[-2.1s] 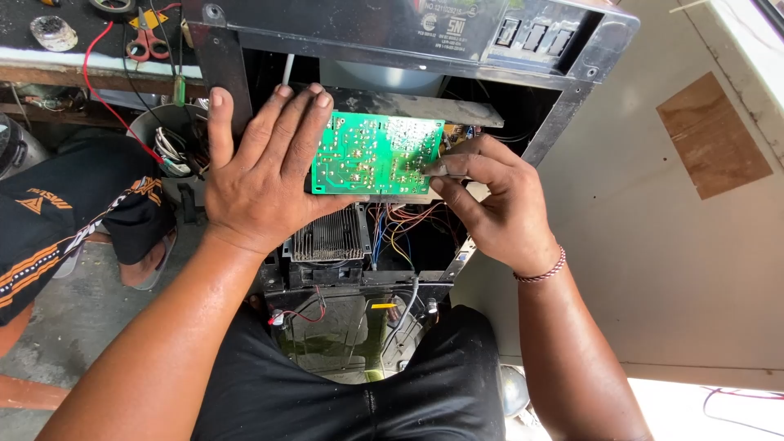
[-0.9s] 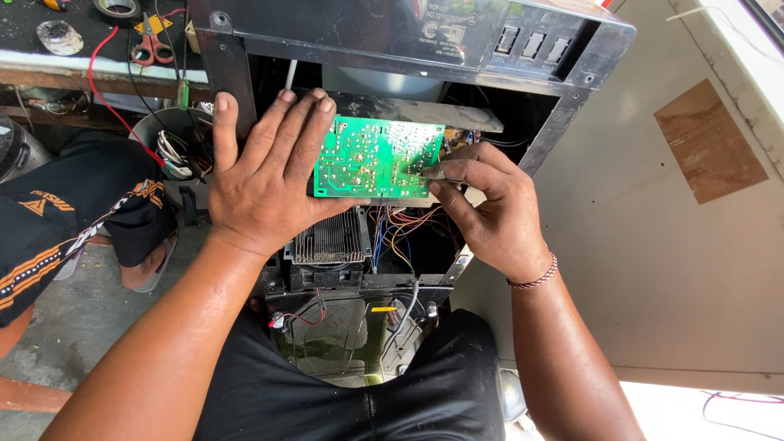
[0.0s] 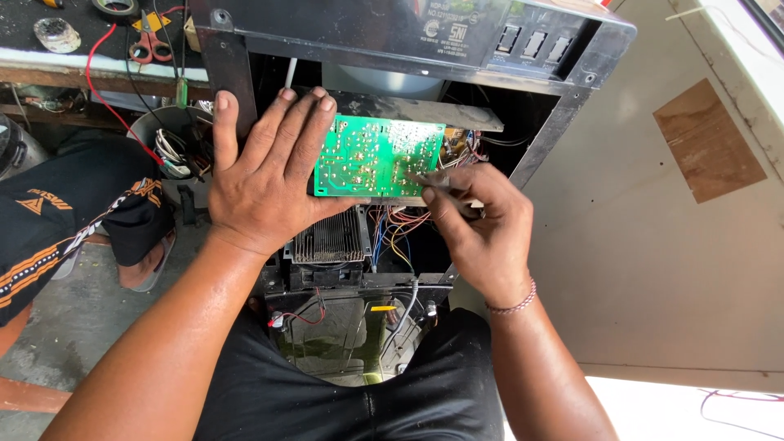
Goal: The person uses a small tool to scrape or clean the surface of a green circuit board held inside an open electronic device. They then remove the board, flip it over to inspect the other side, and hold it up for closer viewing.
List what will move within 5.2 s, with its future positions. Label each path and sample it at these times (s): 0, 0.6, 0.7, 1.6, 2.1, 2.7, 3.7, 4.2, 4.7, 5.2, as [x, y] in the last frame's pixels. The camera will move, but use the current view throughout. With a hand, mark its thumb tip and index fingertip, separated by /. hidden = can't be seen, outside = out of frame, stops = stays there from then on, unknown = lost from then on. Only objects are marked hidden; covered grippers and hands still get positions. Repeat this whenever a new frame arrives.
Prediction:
small metal scraper blade: [426, 181] [410, 186] [408, 186] [410, 184] [407, 183] [408, 183] [408, 184] [409, 191] [408, 199] [390, 189]
right hand: [431, 189]/[433, 190] [407, 205]/[420, 181] [404, 205]/[418, 182] [406, 205]/[421, 177] [407, 204]/[417, 182] [407, 200]/[417, 177] [409, 202]/[418, 181] [408, 209]/[418, 190] [404, 218]/[418, 201] [391, 207]/[404, 182]

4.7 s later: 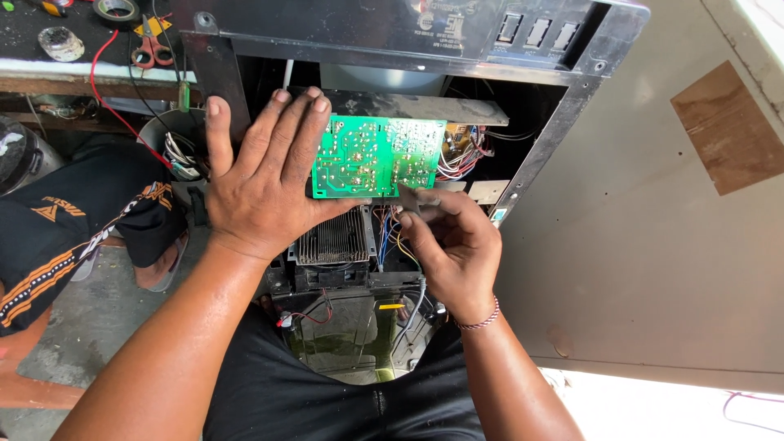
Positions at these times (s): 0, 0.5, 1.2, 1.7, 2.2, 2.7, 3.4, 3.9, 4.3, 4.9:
small metal scraper blade: [409, 200] [391, 189] [401, 178] [391, 175] [389, 167] [387, 168] stops
right hand: [406, 219]/[420, 201] [392, 208]/[405, 181] [398, 177]/[397, 173] [391, 177]/[392, 172] [395, 171]/[395, 166] [393, 173]/[396, 166] [395, 172]/[383, 162] stops

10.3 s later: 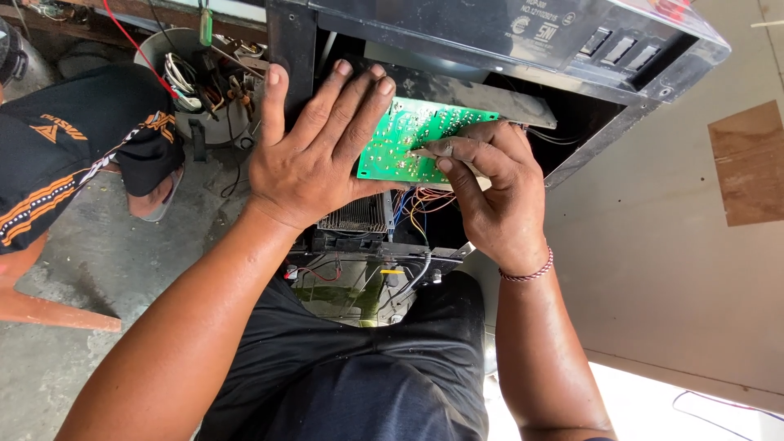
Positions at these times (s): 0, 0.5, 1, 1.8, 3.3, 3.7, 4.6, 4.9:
small metal scraper blade: [428, 153] [426, 153] [432, 153] [431, 152] [423, 171] stops
right hand: [443, 154]/[431, 151] [443, 156]/[428, 150] [444, 158]/[435, 149] [447, 154]/[433, 146] [439, 180]/[434, 172] stops

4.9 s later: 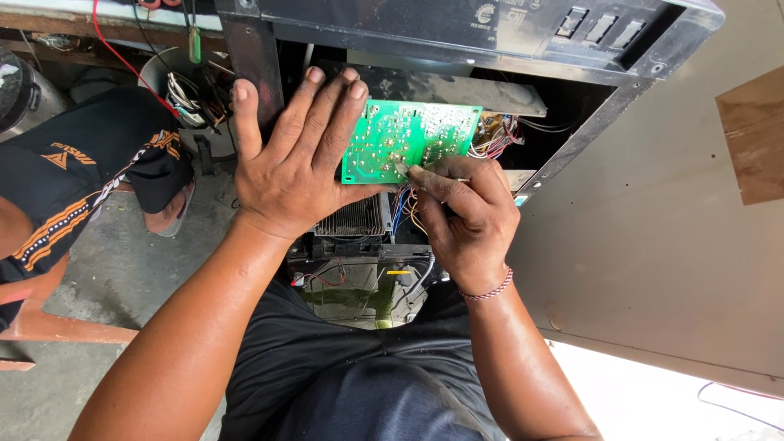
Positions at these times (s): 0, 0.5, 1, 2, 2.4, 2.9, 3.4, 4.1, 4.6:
right hand: [419, 180]/[415, 175] [406, 192]/[407, 173] [405, 197]/[412, 176] [404, 197]/[410, 178] [401, 203]/[407, 181] [402, 197]/[409, 179] [404, 197]/[412, 177] [408, 200]/[416, 176] [401, 206]/[405, 183]

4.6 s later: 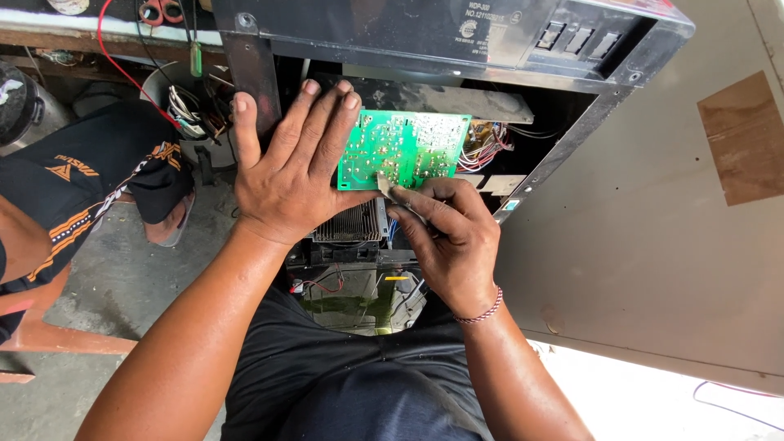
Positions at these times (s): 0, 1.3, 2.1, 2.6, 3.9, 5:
small metal scraper blade: [386, 186] [386, 180] [384, 180] [384, 182] [412, 175] [407, 163]
right hand: [395, 210]/[398, 189] [391, 205]/[396, 184] [387, 203]/[396, 184] [388, 206]/[397, 187] [421, 191]/[423, 179] [425, 170]/[414, 162]

